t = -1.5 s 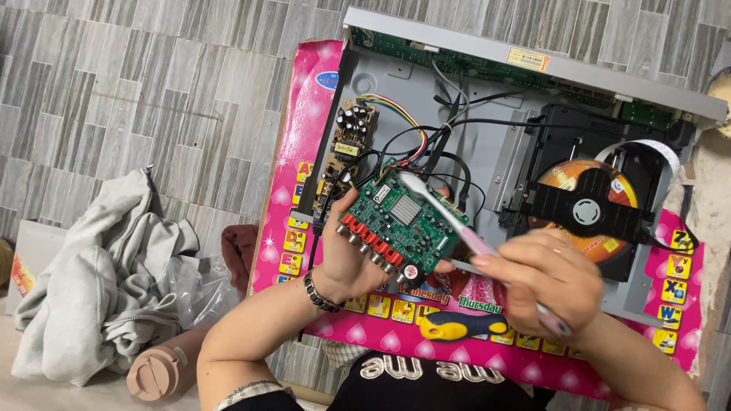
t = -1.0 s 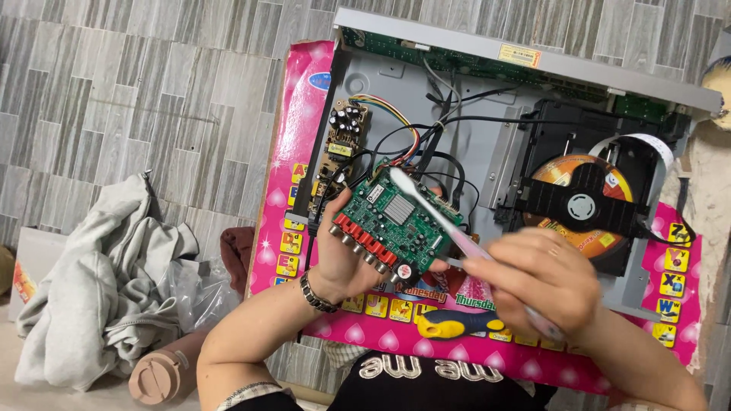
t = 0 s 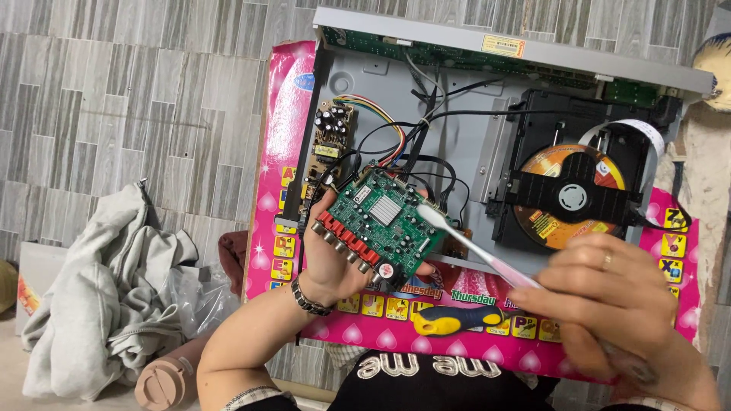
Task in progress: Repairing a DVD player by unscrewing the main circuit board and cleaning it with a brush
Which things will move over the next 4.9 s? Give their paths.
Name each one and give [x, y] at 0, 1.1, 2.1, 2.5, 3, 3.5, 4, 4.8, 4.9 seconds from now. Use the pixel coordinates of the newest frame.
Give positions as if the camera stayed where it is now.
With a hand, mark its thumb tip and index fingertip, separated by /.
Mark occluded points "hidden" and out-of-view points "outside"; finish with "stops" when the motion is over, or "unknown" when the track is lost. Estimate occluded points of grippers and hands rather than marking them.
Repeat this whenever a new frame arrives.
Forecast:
pink and white toothbrush: [522, 283] [559, 309] [539, 318] [494, 305] [528, 302] [472, 270] [498, 292] [494, 294] [516, 297]
right hand: [547, 309]/[515, 300] [593, 341]/[562, 329] [621, 369]/[548, 345] [561, 366]/[503, 328] [601, 318]/[539, 331] [506, 301]/[481, 284] [532, 330]/[499, 309] [526, 334]/[495, 313] [549, 340]/[515, 315]

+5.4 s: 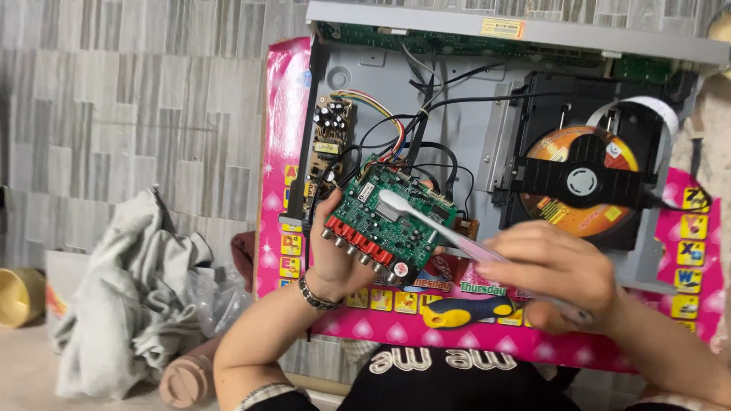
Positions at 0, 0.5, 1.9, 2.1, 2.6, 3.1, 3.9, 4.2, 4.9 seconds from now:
pink and white toothbrush: [481, 253] [502, 234] [520, 264] [561, 285] [571, 298] [510, 280] [504, 269] [536, 286] [526, 318]
left hand: [341, 188]/[399, 173] [344, 185]/[404, 168] [340, 189]/[394, 180] [336, 187]/[389, 177] [336, 189]/[386, 179] stops
right hand: [526, 322]/[485, 270] [537, 288]/[500, 247] [556, 323]/[515, 277] [626, 357]/[557, 303] [646, 375]/[566, 316] [526, 333]/[504, 291] [544, 337]/[505, 287] [590, 356]/[536, 311] [575, 394]/[523, 337]

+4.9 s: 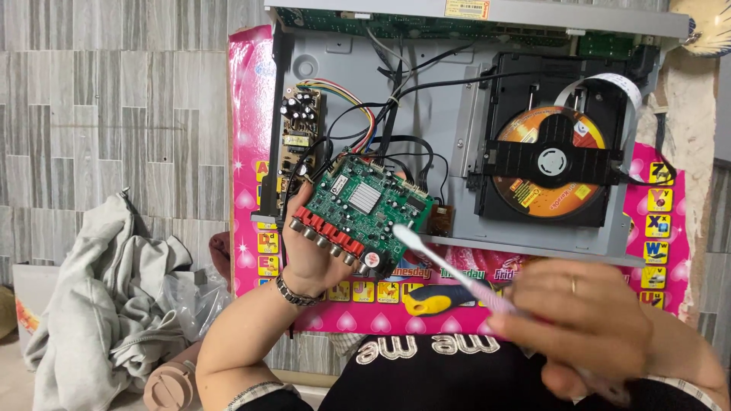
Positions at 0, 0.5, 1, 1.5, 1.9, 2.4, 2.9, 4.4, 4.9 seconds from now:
pink and white toothbrush: [497, 304] [499, 278] [491, 286] [485, 277] [482, 293] [473, 299] [478, 299] [487, 248] [473, 234]
right hand: [544, 376]/[495, 322] [522, 343]/[503, 300] [503, 342]/[493, 308] [504, 335]/[494, 298] [521, 363]/[490, 316] [519, 365]/[482, 321] [530, 367]/[488, 323] [534, 268]/[494, 260] [503, 252]/[477, 246]

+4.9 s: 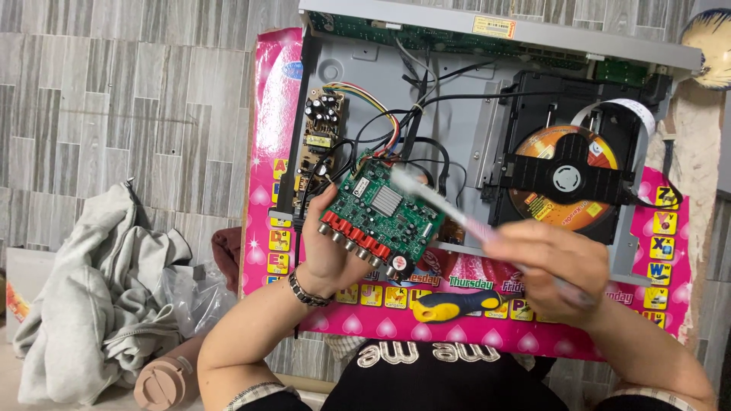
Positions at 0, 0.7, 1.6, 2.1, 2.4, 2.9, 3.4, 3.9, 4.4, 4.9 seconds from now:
pink and white toothbrush: [488, 236] [485, 255] [498, 277] [448, 231] [450, 232] [463, 248] [460, 259] [453, 246] [454, 235] [448, 240]
right hand: [516, 256]/[491, 248] [501, 290]/[482, 265] [523, 322]/[499, 288] [474, 270]/[444, 244] [464, 266]/[449, 245] [483, 316]/[461, 261] [517, 324]/[465, 275] [502, 298]/[456, 261] [492, 284]/[456, 248] [507, 297]/[449, 253]

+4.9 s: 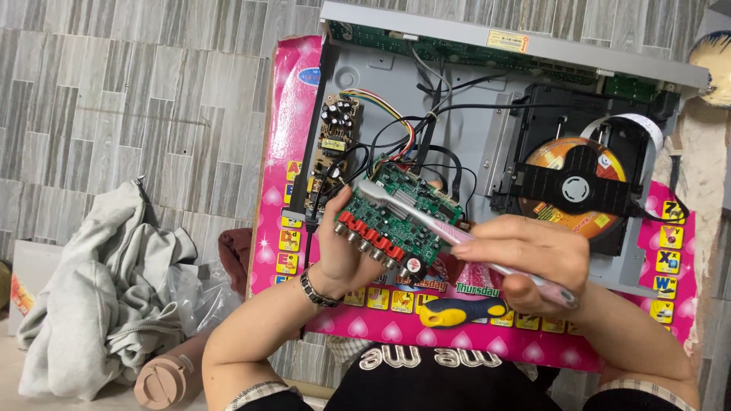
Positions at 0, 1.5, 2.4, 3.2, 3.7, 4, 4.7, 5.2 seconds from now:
green circuit board: [400, 221] [395, 216] [399, 220] [392, 217] [395, 214] [399, 210] [399, 204] [397, 210]
pink and white toothbrush: [458, 237] [470, 255] [465, 253] [478, 265] [469, 234] [454, 240] [459, 224] [453, 227]
left hand: [349, 184]/[397, 180] [341, 176]/[405, 171] [347, 178]/[406, 176] [338, 173]/[398, 172] [317, 173]/[404, 167] [329, 168]/[383, 193] [322, 164]/[405, 155] [313, 172]/[367, 152]
right hand: [517, 293]/[458, 252] [524, 273]/[470, 272] [524, 278]/[466, 265] [535, 294]/[477, 278] [507, 259]/[465, 247] [503, 296]/[446, 249] [509, 246]/[455, 232] [501, 245]/[451, 230]

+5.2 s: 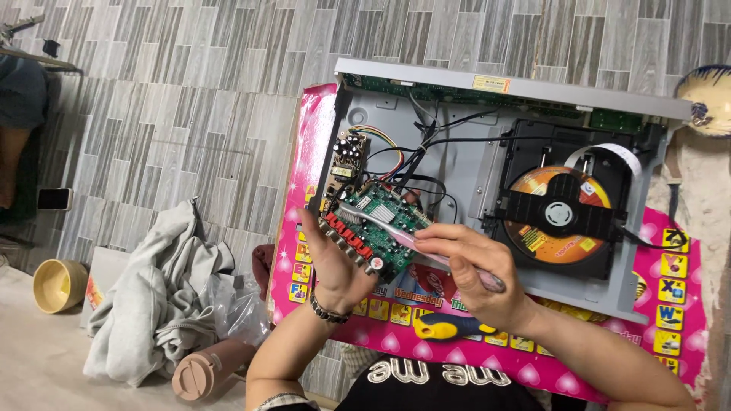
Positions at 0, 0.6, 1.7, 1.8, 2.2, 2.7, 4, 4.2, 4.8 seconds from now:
pink and white toothbrush: [416, 243] [418, 249] [400, 262] [405, 269] [390, 256] [388, 268] [419, 317] [421, 299] [414, 317]
left hand: [299, 200]/[354, 181] [312, 204]/[345, 211] [304, 211]/[375, 201] [306, 210]/[374, 202] [306, 212]/[380, 193] [311, 212]/[372, 210] [312, 213]/[369, 211] [312, 212]/[371, 208] [315, 215]/[375, 211]
right hand: [454, 257]/[417, 246] [457, 267]/[424, 248] [427, 305]/[405, 282] [432, 306]/[411, 291] [406, 291]/[392, 269] [398, 307]/[387, 283] [440, 356]/[422, 334] [443, 343]/[429, 318] [430, 366]/[420, 343]

